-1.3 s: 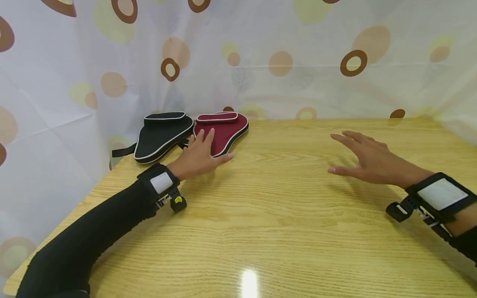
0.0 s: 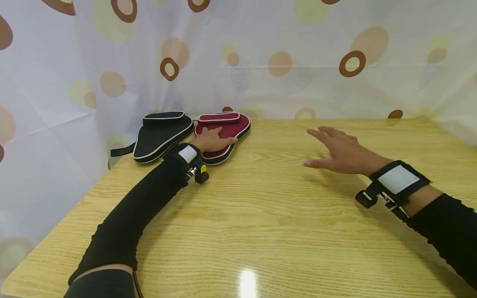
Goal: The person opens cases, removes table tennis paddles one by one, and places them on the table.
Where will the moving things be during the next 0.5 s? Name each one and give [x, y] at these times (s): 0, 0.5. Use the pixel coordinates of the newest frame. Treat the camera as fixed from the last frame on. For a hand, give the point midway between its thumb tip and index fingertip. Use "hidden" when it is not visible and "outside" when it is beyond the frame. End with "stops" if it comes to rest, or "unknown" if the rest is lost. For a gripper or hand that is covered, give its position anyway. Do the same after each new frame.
right hand: [309, 148] [299, 149]

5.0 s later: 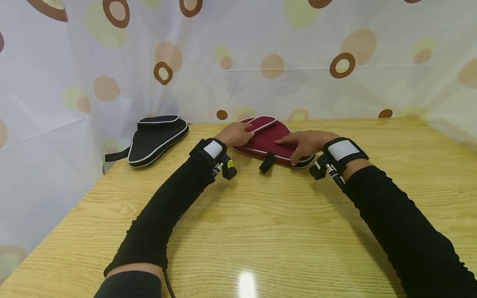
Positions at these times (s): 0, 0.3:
left hand: [258, 129] [257, 139]

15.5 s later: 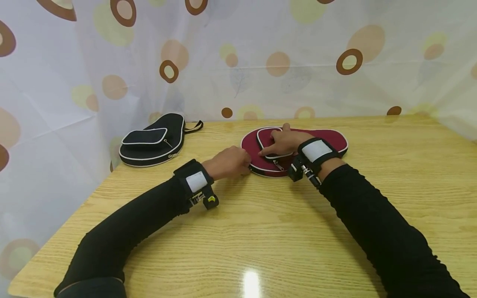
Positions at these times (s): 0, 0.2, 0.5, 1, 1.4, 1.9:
right hand: [271, 150] [272, 149] [270, 148] [276, 154] [282, 156] unknown

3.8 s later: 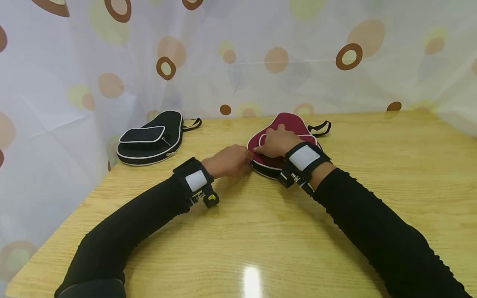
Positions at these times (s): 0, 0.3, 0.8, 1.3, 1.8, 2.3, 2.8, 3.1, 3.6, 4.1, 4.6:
right hand: [268, 144] [269, 144] [272, 145] [273, 149] [274, 151] [278, 156] [275, 148] [273, 148] [273, 154] [275, 156] [280, 158]

